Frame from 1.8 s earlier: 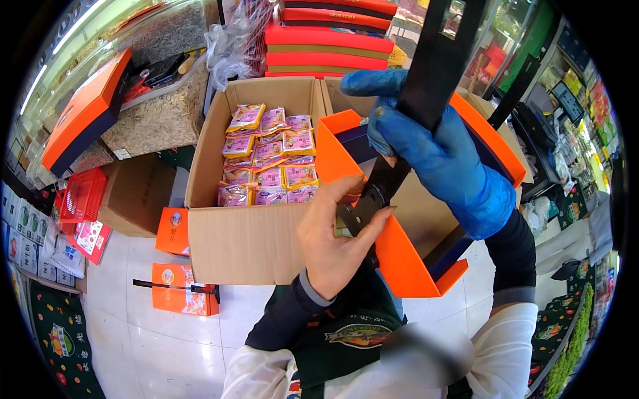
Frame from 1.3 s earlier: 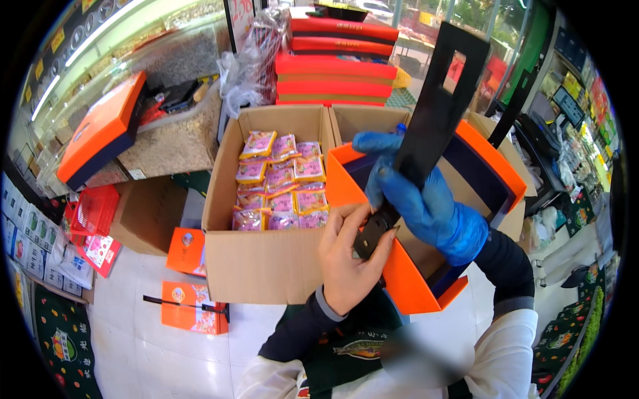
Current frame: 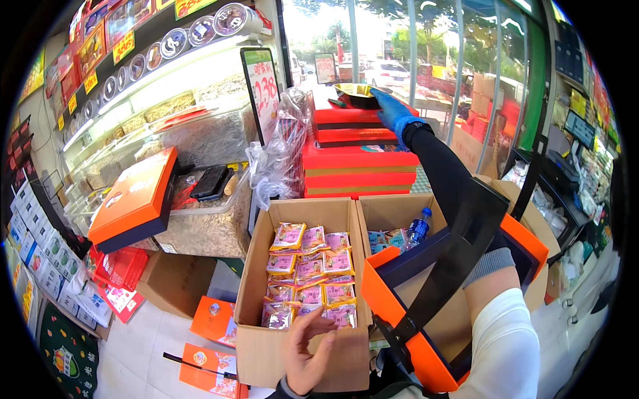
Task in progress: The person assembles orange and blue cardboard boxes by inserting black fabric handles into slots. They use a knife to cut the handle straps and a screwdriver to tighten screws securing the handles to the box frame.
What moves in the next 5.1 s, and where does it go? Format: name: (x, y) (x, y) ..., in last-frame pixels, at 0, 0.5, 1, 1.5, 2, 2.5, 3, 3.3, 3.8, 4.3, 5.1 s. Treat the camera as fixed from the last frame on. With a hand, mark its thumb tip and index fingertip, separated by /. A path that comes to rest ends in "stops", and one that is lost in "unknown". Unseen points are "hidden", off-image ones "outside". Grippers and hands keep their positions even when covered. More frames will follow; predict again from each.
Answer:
gold octagonal tray: (359, 96) (356, 117) (327, 231) (286, 277) (296, 302) (300, 300) (298, 289) (302, 290) (295, 269) (306, 279) (314, 288)
small metal fastener: hidden hidden hidden hidden hidden hidden (319, 330) (322, 315) (334, 325) (371, 332) (426, 338)
left hand: (331, 334)/(319, 309) (297, 297)/(304, 282) (313, 247)/(319, 238) (264, 292)/(265, 271) (272, 324)/(277, 302) (274, 321)/(277, 300) (276, 303)/(276, 278) (276, 306)/(275, 274) (274, 283)/(275, 261) (290, 278)/(289, 276) (389, 343)/(388, 324)
right hand: (377, 111)/(370, 91) (397, 149)/(390, 145) (392, 263)/(375, 255) (488, 329)/(478, 326) (341, 353)/(319, 347) (335, 355)/(315, 349) (322, 329)/(311, 315) (327, 314)/(310, 300) (338, 328)/(317, 311) (409, 391)/(387, 395) (435, 338)/(424, 323)

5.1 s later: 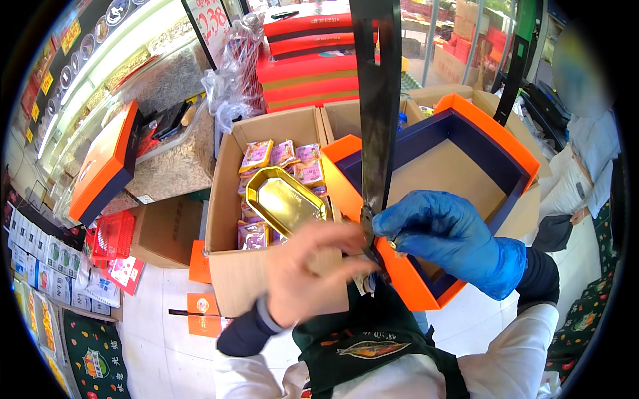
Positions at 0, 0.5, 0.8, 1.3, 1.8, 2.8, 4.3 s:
orange and navy open gift box: (431, 190) (431, 190) (431, 190) (431, 190) (431, 190) (440, 184) (413, 192)
black slotted handle strap: (379, 115) (379, 115) (379, 115) (379, 115) (379, 115) (362, 113) (374, 183)
small metal fastener: (392, 243) (384, 265) (406, 277) (365, 241) (359, 241) (331, 230) hidden
left hand: (354, 253)/(348, 228) (383, 272)/(374, 252) (401, 287)/(398, 271) (359, 254)/(355, 243) (359, 247)/(350, 235) (324, 237)/(322, 226) (366, 223)/(366, 219)
right hand: (405, 244)/(387, 224) (397, 267)/(380, 251) (407, 279)/(402, 264) (456, 206)/(456, 193) (431, 204)/(424, 174) (372, 234)/(359, 206) (400, 240)/(386, 180)

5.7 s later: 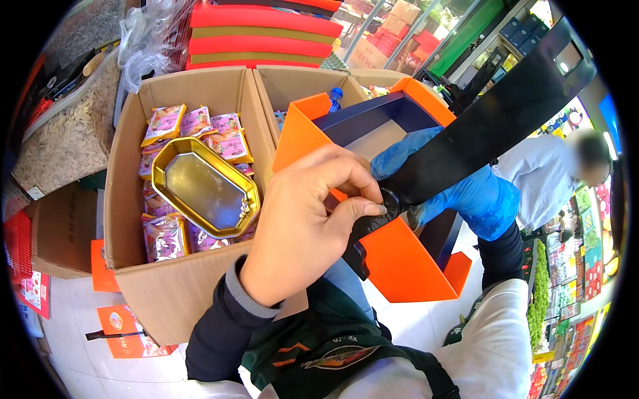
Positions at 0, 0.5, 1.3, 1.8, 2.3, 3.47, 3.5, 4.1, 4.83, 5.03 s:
black slotted handle strap: (479, 135) (480, 135) (475, 137) (477, 140) (474, 144) (452, 113) (455, 107) (328, 54) (161, 70) (191, 66)
left hand: (366, 205)/(372, 198) (367, 211)/(360, 199) (373, 205)/(369, 182) (374, 204)/(377, 195) (374, 216)/(373, 204) (385, 231)/(380, 198) (380, 226)/(373, 195) (340, 201)/(335, 188) (279, 201)/(251, 185) (288, 181)/(272, 168)
right hand: (408, 220)/(384, 169) (412, 226)/(390, 165) (409, 227)/(396, 150) (404, 240)/(390, 168) (408, 234)/(389, 174) (407, 213)/(385, 167) (409, 206)/(386, 161) (383, 195)/(382, 180) (370, 184)/(337, 146) (365, 189)/(339, 156)

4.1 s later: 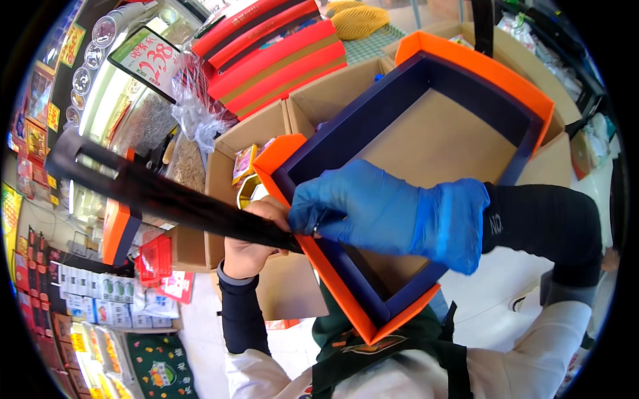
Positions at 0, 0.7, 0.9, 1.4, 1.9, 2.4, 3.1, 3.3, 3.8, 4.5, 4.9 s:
black slotted handle strap: (175, 204) (155, 224) (161, 219) (163, 214) (170, 207) (240, 155) (311, 131) (326, 138) (366, 122) (355, 139) (207, 183)
green thread snips: hidden hidden hidden hidden hidden (211, 29) (211, 29) (211, 29) (211, 29) (268, 31) (370, 148)
left hand: (289, 235)/(282, 226) (267, 233)/(262, 220) (272, 218)/(268, 208) (283, 219)/(276, 222) (291, 237)/(284, 226) (300, 231)/(297, 218) (317, 229)/(303, 214) (320, 235)/(308, 219) (327, 232)/(320, 212) (324, 224)/(314, 208) (302, 231)/(293, 217)
right hand: (318, 229)/(303, 220) (287, 227)/(254, 206) (295, 227)/(252, 215) (302, 236)/(262, 204) (304, 238)/(274, 195) (310, 224)/(300, 183) (358, 211)/(304, 154) (250, 25)/(224, 18) (224, 34)/(207, 30) (296, 7)/(289, 10) (405, 122)/(389, 119)

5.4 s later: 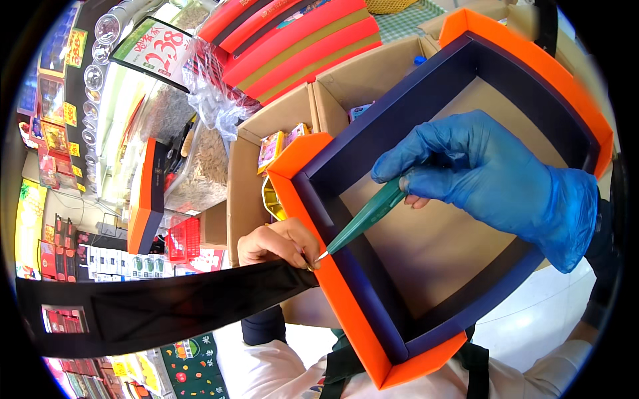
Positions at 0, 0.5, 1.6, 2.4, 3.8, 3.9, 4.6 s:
black slotted handle strap: (170, 311) (174, 315) (168, 315) (200, 266) (177, 269) (176, 265) (231, 228)
green thread snips: (365, 216) (365, 219) (365, 228) (338, 228) (352, 239) (355, 240) (354, 227)
left hand: (295, 275)/(296, 262) (302, 277)/(293, 264) (303, 265)/(299, 253) (304, 256)/(304, 255) (311, 256)/(306, 254) (311, 255)/(307, 253) (309, 247)/(309, 243)
right hand: (407, 187)/(384, 175) (410, 197)/(384, 177) (392, 230)/(363, 210) (374, 218)/(340, 205) (399, 232)/(380, 217) (400, 239)/(382, 223) (369, 215)/(352, 200)

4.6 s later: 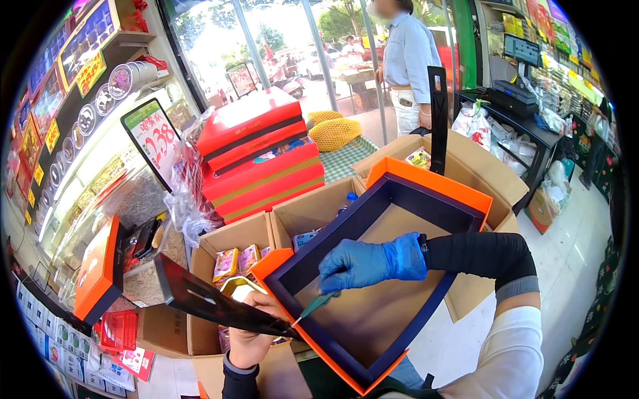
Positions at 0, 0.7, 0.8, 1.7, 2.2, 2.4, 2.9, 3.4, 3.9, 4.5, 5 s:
black slotted handle strap: (222, 304) (229, 300) (231, 299) (187, 302) (184, 320) (184, 320) (183, 319) (193, 318) (215, 311) (268, 270) (287, 246)
green thread snips: (316, 304) (319, 294) (325, 288) (319, 300) (317, 312) (325, 296) (310, 309) (307, 315) (306, 314) (312, 306) (378, 261)
left hand: (282, 323)/(284, 317) (286, 326)/(289, 319) (287, 327)/(290, 318) (287, 320)/(287, 320) (289, 325)/(282, 325) (288, 326)/(283, 324) (288, 326)/(282, 324) (285, 322)/(282, 325) (286, 323)/(283, 323) (294, 323)/(286, 314) (287, 307)/(282, 291)
right hand: (325, 297)/(312, 290) (323, 289)/(307, 279) (326, 291)/(309, 282) (333, 296)/(331, 292) (338, 314)/(338, 308) (330, 306)/(326, 298) (324, 310)/(321, 295) (324, 313)/(334, 299) (320, 310)/(326, 292) (322, 304)/(327, 291) (387, 303)/(371, 268)

